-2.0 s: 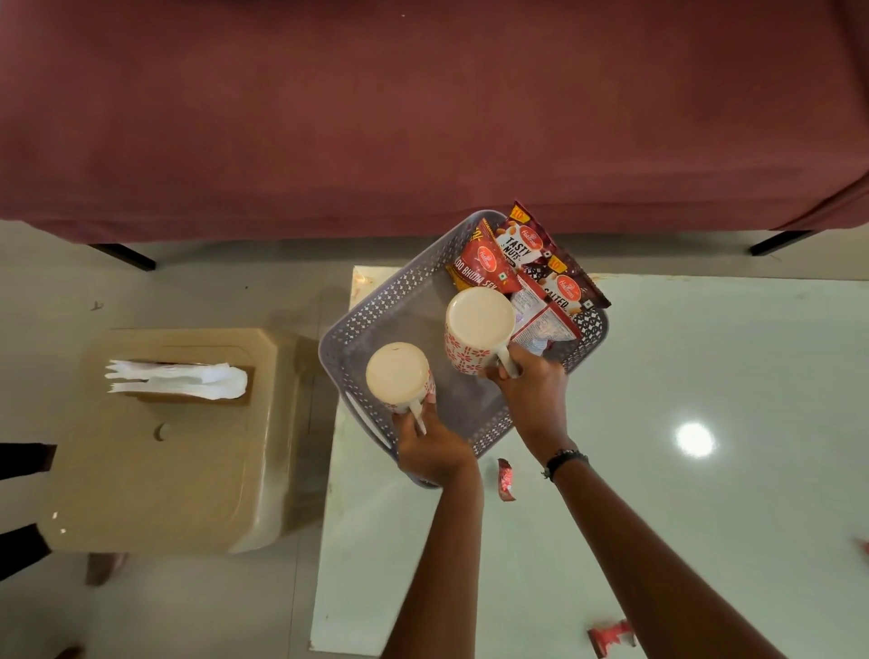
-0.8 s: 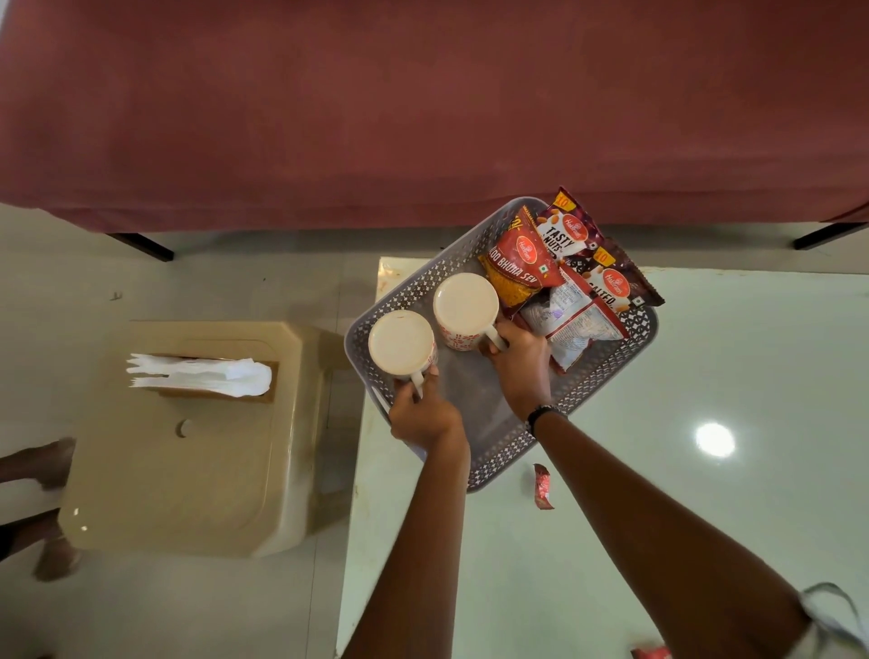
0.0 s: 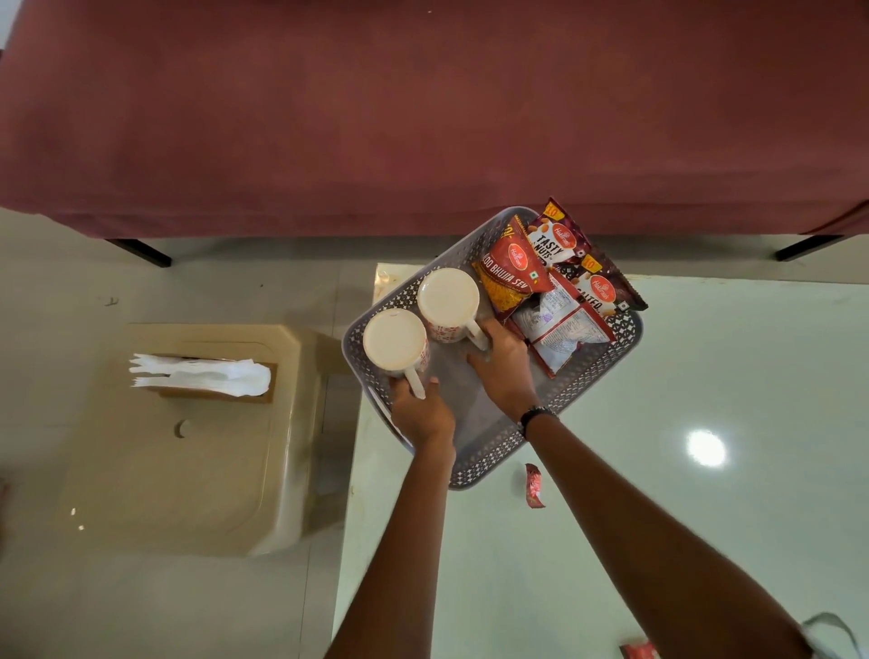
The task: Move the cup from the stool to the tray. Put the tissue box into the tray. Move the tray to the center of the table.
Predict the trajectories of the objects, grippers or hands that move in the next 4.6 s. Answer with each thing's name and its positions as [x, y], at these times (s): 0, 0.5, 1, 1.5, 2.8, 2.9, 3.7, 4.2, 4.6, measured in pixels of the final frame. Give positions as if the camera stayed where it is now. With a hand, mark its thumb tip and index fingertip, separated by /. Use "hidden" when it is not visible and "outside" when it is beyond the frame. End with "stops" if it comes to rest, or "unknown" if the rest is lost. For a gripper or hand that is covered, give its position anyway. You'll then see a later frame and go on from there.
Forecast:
wooden tissue holder with white tissues: [206, 378] [206, 378] [211, 379] [209, 378] [490, 401] [492, 400] [492, 397] [484, 402] [484, 402]
left hand: [431, 374]/[417, 371] [345, 401]/[319, 378] [156, 422]/[153, 364] [175, 416]/[169, 356] [482, 437]/[456, 402] [486, 437]/[459, 401] [465, 421]/[446, 390] [388, 435]/[352, 428] [403, 434]/[402, 431]
right hand: [472, 352]/[476, 329] [423, 358]/[432, 319] [231, 407]/[240, 344] [232, 393]/[227, 357] [514, 401]/[493, 365] [516, 397]/[494, 363] [541, 375]/[520, 338] [647, 263]/[629, 261] [611, 272]/[600, 269]

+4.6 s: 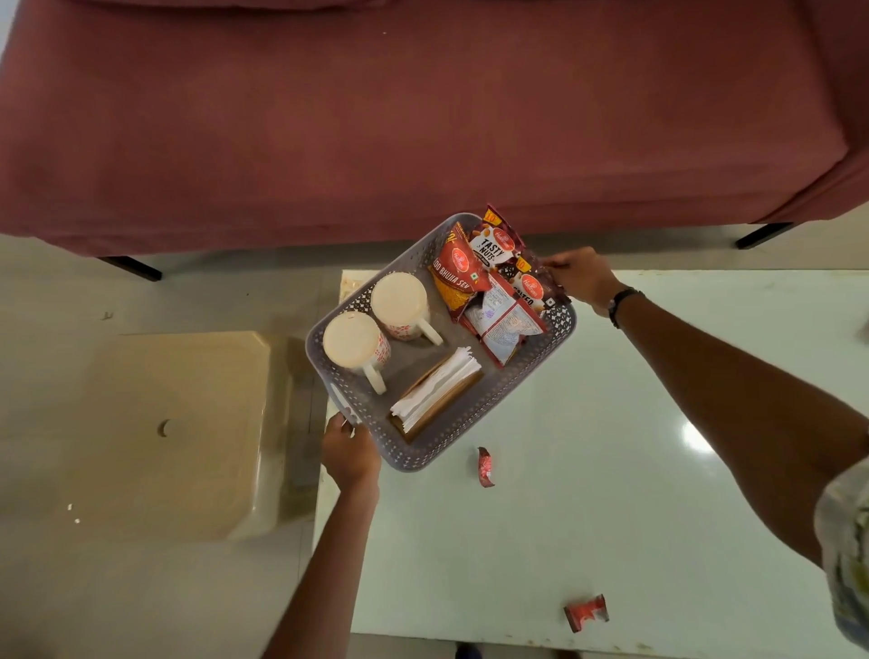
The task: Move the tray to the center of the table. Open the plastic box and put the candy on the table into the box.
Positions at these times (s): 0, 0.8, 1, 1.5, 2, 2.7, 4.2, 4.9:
white mug with red pattern: [356, 344] [466, 322] [545, 329] [602, 367] [591, 362] stops
white mug with red pattern: [401, 304] [525, 299] [608, 316] [666, 364] [654, 359] stops
wooden tissue holder with white tissues: [436, 391] [526, 400] [592, 418] [625, 459] [609, 450] [587, 449] stops
gray perforated plastic tray: [440, 341] [563, 351] [644, 372] [695, 424] [681, 418] stops
left hand: [359, 424]/[360, 422] [442, 394]/[444, 389] [507, 405]/[510, 389] [556, 433]/[554, 419] [545, 436]/[546, 418] [776, 472]/[778, 446] outside outside
right hand: [545, 269]/[538, 266] [700, 321]/[688, 314] [800, 366]/[780, 352] [854, 462]/[828, 434] [831, 454]/[811, 429] outside outside outside

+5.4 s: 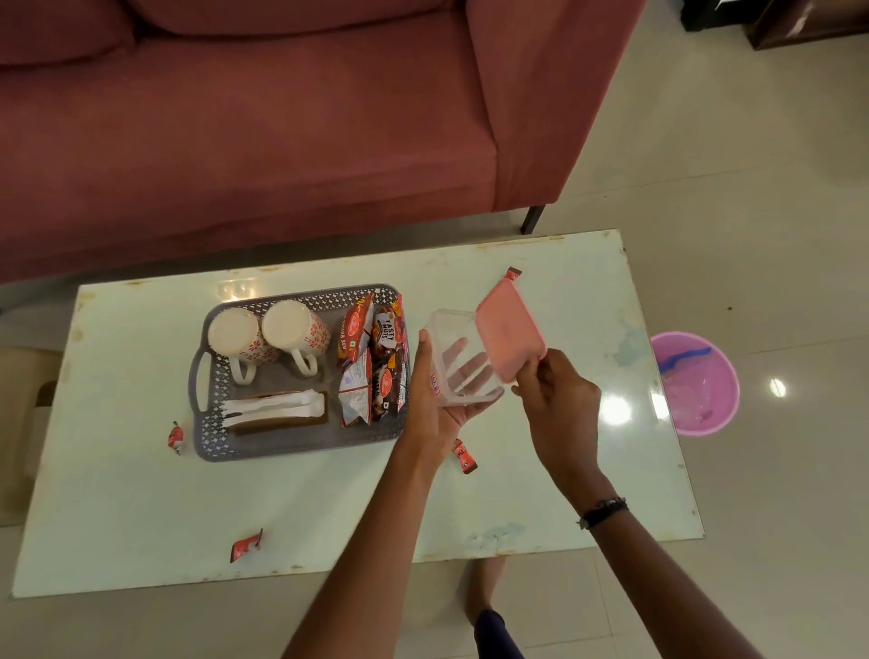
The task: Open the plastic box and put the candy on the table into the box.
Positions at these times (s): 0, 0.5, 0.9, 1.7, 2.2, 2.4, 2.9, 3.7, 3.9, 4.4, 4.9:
clear plastic box: [462, 359] [460, 391] [453, 376] stops
pink plastic lid: [511, 330] [549, 356] [541, 372] [526, 371] stops
red wrapped candy: [246, 546] [246, 546] [246, 546] [246, 546] [246, 546] [246, 546] [246, 546] [246, 546] [246, 546] [182, 540] [108, 529]
red wrapped candy: [512, 274] [512, 274] [512, 274] [512, 274] [501, 302] [517, 315] [504, 415] [451, 351] stops
red wrapped candy: [464, 457] [464, 457] [464, 457] [464, 457] [464, 457] [464, 457] [452, 419] [454, 369] stops
left hand: [438, 335]/[472, 340] [468, 370]/[468, 372] [453, 365]/[447, 371] [454, 377]/[455, 354] [448, 422]/[452, 403] [447, 446]/[442, 439] [462, 410]/[451, 412] [346, 516]/[345, 507] [268, 535]/[262, 523] [185, 537]/[194, 529] [118, 521]/[122, 508]
right hand: [527, 354]/[527, 378] [556, 376]/[571, 365] [550, 391]/[562, 380] [528, 346]/[536, 321] [517, 304]/[503, 301] [516, 321]/[513, 315] [506, 413]/[506, 410] [451, 427]/[440, 390] [341, 482]/[325, 449] [206, 494]/[183, 476] [210, 500]/[200, 507]

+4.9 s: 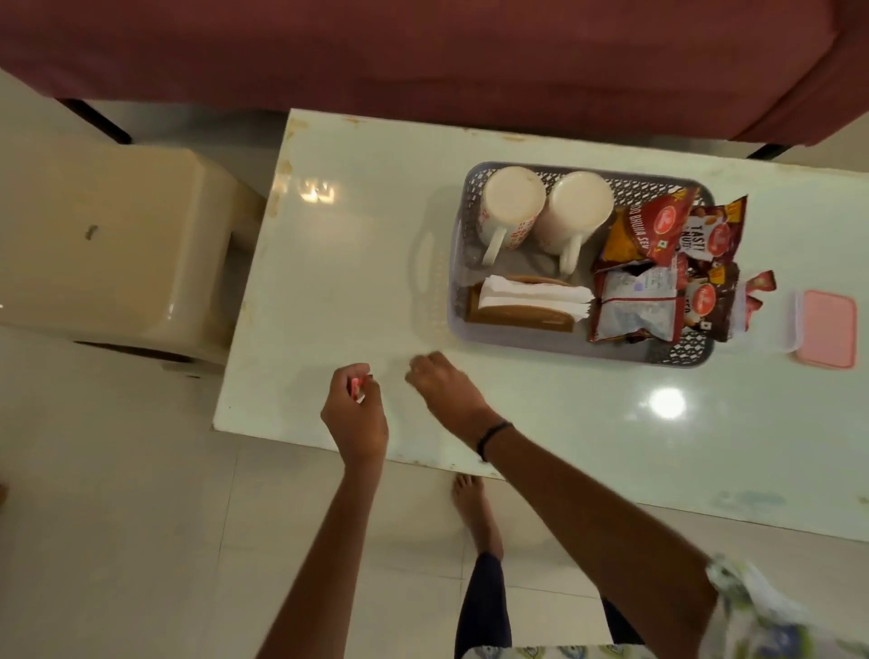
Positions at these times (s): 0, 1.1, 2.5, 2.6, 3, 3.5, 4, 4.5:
clear plastic box: [763, 312] [763, 312] [763, 309] [763, 309] [762, 308] [760, 314] [746, 316] [750, 318]
pink plastic lid: [827, 329] [827, 329] [850, 299] [835, 286] [798, 302] [772, 304] stops
red wrapped candy: hidden [860, 350] [820, 324] [820, 324] [820, 324] hidden hidden hidden
red wrapped candy: [357, 387] [818, 307] [862, 295] [862, 295] [862, 295] hidden hidden hidden
left hand: [366, 381]/[367, 368] [817, 322]/[784, 296] [770, 328]/[746, 288] [772, 328]/[747, 290] [766, 323]/[745, 289] [770, 309]/[750, 282] [742, 321]/[734, 281] [741, 323]/[729, 298]
right hand: [441, 385]/[423, 389] [863, 353]/outside [867, 321]/outside [850, 313]/[841, 282] [778, 318]/[799, 284] [746, 339]/[775, 295] [767, 323]/[784, 306] [776, 331]/[802, 298]

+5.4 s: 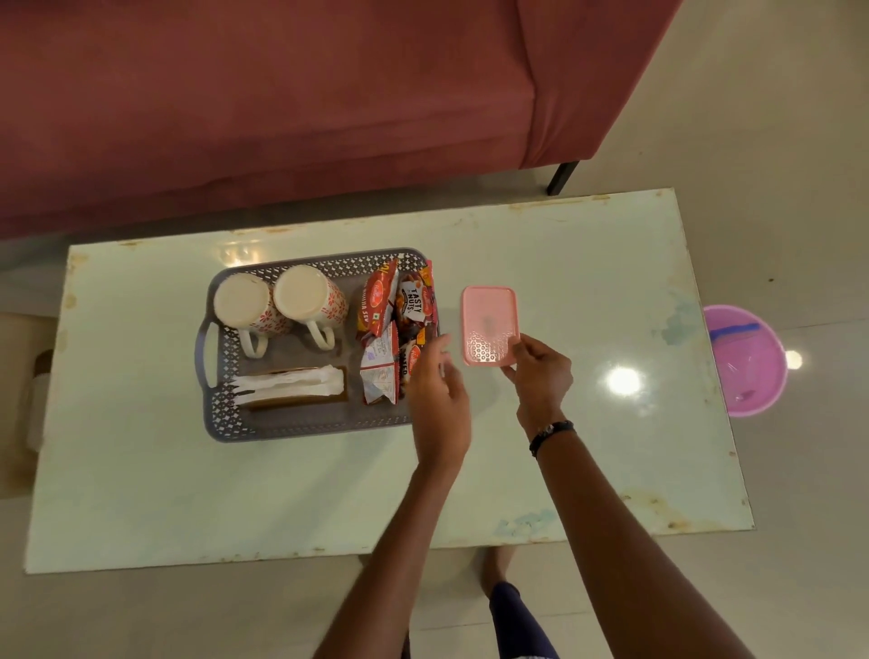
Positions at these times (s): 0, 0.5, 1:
clear plastic box: [487, 333] [472, 348] hidden
pink plastic lid: [490, 325] [475, 342] [462, 337]
left hand: [446, 358]/[445, 331] [217, 402]/[203, 376] [210, 411]/[196, 393]
right hand: [515, 344]/[509, 339] [502, 356]/[494, 356] [445, 359]/[438, 356]

